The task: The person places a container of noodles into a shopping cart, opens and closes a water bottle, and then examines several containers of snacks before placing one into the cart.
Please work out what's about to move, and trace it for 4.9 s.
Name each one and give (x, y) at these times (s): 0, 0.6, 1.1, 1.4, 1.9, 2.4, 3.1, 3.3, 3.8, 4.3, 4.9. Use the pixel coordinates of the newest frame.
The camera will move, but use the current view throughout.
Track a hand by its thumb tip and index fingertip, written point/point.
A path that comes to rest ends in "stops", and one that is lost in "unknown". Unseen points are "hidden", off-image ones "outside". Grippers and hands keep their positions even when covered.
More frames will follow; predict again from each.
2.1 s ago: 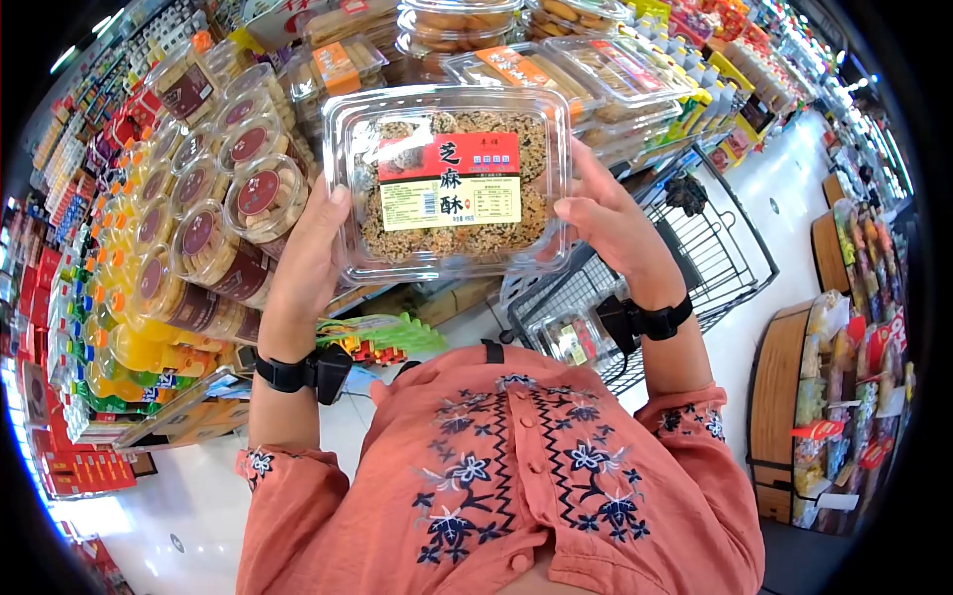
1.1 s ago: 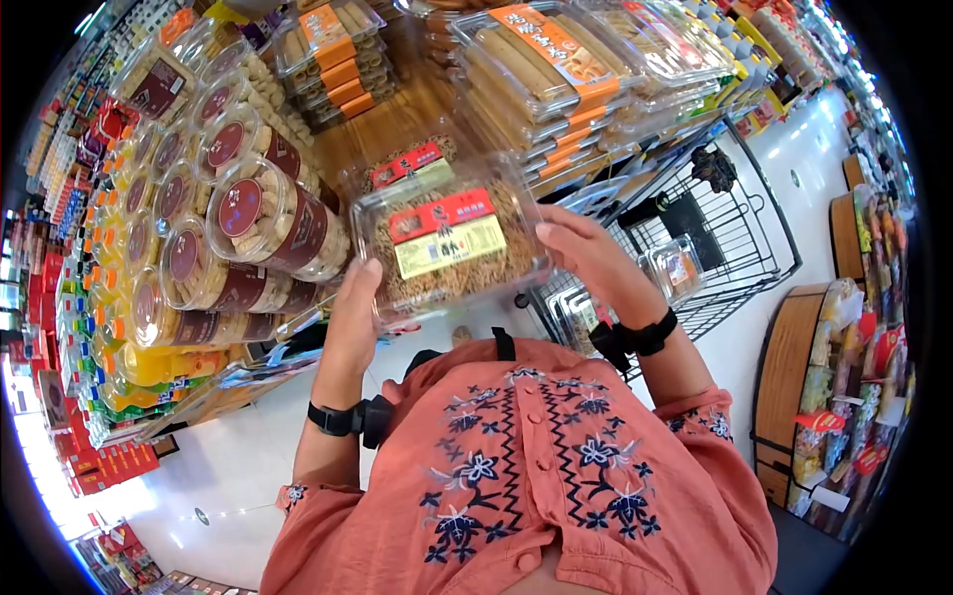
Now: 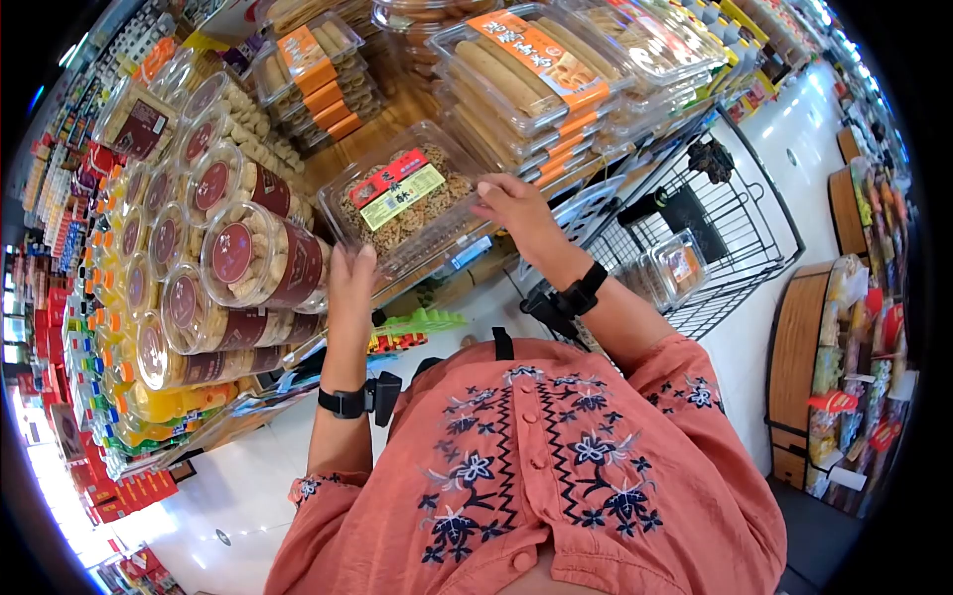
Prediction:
clear box of sesame crisps: (591, 319) (591, 319) (591, 319) (591, 319) (584, 324) (598, 313) (643, 292) (621, 274) (560, 263) (504, 252) (504, 228)
left hand: (367, 247)/(362, 234) (393, 284)/(352, 255) (489, 299)/(470, 281) (533, 304)/(520, 290) (561, 309)/(545, 302) (571, 306)/(554, 301) (591, 251)/(578, 245) (585, 236)/(575, 235) (482, 249)/(506, 235) (404, 286)/(440, 264) (463, 361)/(469, 324)
right hand: (486, 185)/(476, 184) (513, 208)/(501, 199) (697, 266)/(688, 263) (636, 327)/(630, 335) (595, 360)/(599, 358) (617, 333)/(615, 335) (692, 318)/(688, 314) (695, 298)/(694, 302) (668, 275)/(664, 278) (634, 238)/(631, 244) (612, 132)/(606, 147)

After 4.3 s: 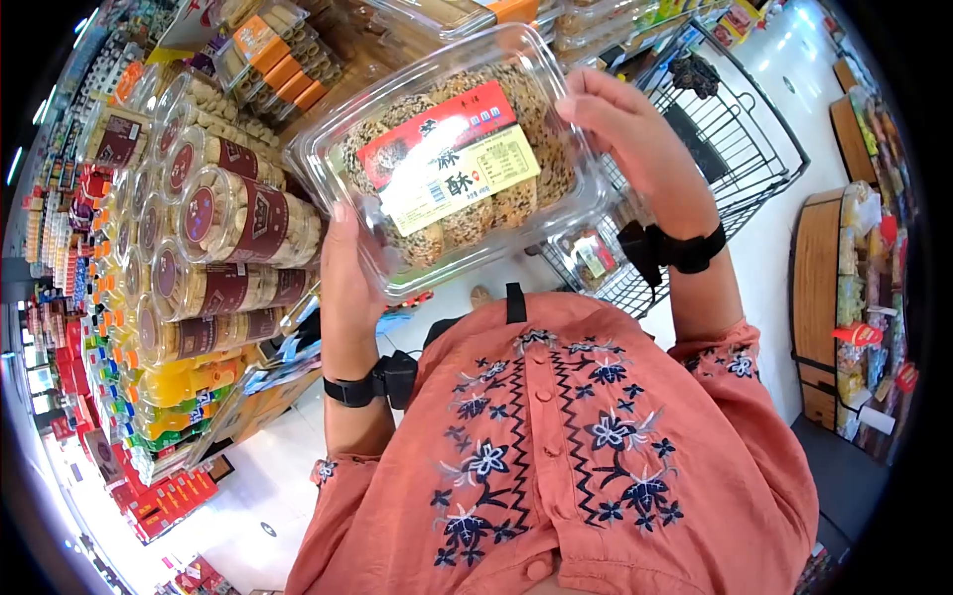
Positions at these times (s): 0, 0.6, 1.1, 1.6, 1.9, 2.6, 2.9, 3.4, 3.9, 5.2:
clear box of sesame crisps: (450, 161) (438, 132) (430, 133) (424, 141) (406, 146) (396, 157) (399, 194) (354, 141) (351, 130) (350, 127)
left hand: (334, 199)/(376, 178) (400, 265)/(411, 230) (400, 271)/(418, 228) (381, 266)/(407, 227) (281, 217)/(335, 179) (277, 214)/(333, 186) (299, 248)/(344, 218) (303, 206)/(319, 184) (326, 198)/(328, 195) (411, 216)/(397, 201)
right hand: (566, 104)/(570, 116) outside/(491, 11) outside/(470, 9) (459, 20)/(476, 37) (481, 47)/(489, 72) (489, 96)/(484, 105) (478, 153)/(467, 149) (430, 91)/(426, 92) (418, 100)/(429, 91) (427, 184)/(426, 175)

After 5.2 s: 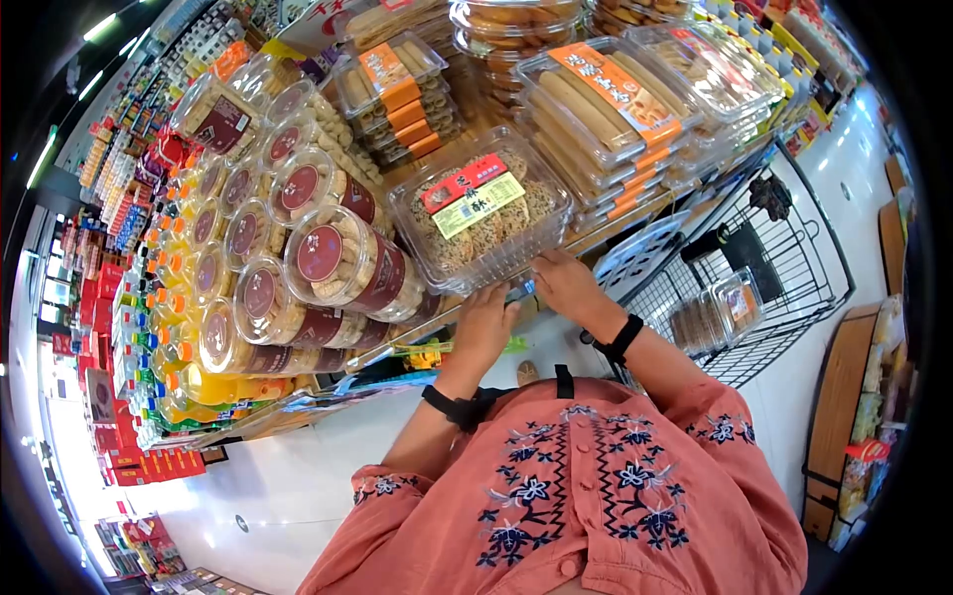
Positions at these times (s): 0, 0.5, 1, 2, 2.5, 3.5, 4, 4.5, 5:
clear box of sesame crisps: (475, 201) (474, 203) (453, 159) (429, 127) stops
clear box of sesame crisps: hidden hidden hidden hidden hidden (626, 361) (640, 344) (674, 335) (713, 320)
stack of clear sesame crisp boxes: (494, 262) (491, 264) (474, 221) (457, 180) (472, 175) stops
left hand: (515, 305)/(503, 285) (513, 297)/(502, 280) (495, 247)/(481, 235) (473, 209)/(469, 200) (569, 293)/(566, 289) (642, 337)/(632, 339) (641, 330)/(633, 334) (648, 309)/(638, 310) (695, 272)/(690, 267)
right hand: (537, 279)/(536, 269) (536, 282)/(533, 267) (505, 244)/(504, 234) (486, 219)/(489, 212) (661, 320)/(652, 323) (650, 373)/(643, 385) (662, 360)/(657, 365) (705, 350)/(701, 356) (760, 348)/(748, 351)

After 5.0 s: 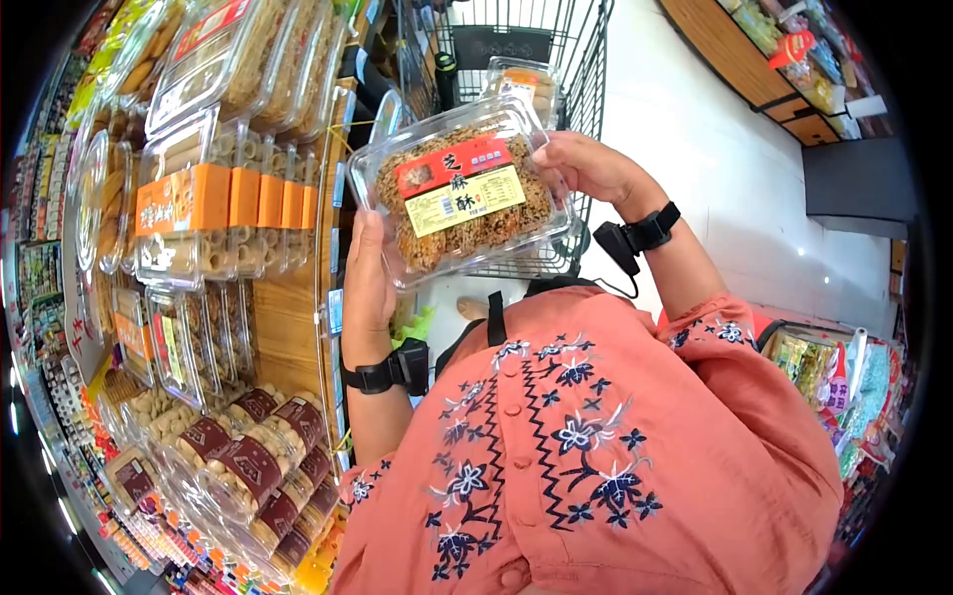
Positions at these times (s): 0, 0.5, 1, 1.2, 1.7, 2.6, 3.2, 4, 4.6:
clear box of sesame crisps: (462, 190) (395, 232) (314, 334) (270, 374) (255, 426) (275, 415) (275, 408) stops
left hand: (366, 212)/(381, 188) (309, 289)/(320, 256) (243, 404)/(258, 358) (216, 438)/(245, 384) (225, 481)/(257, 444) (254, 476)/(245, 436) (262, 466)/(243, 436) (266, 458)/(248, 432) (281, 463)/(253, 444)
right hand: (539, 153)/(534, 166) (454, 149)/(456, 173) (336, 223)/(323, 232) (254, 279)/(285, 307) (216, 338)/(259, 360) (283, 369)/(260, 324) (285, 364)/(249, 316) (296, 345)/(254, 304) (298, 337)/(242, 302)

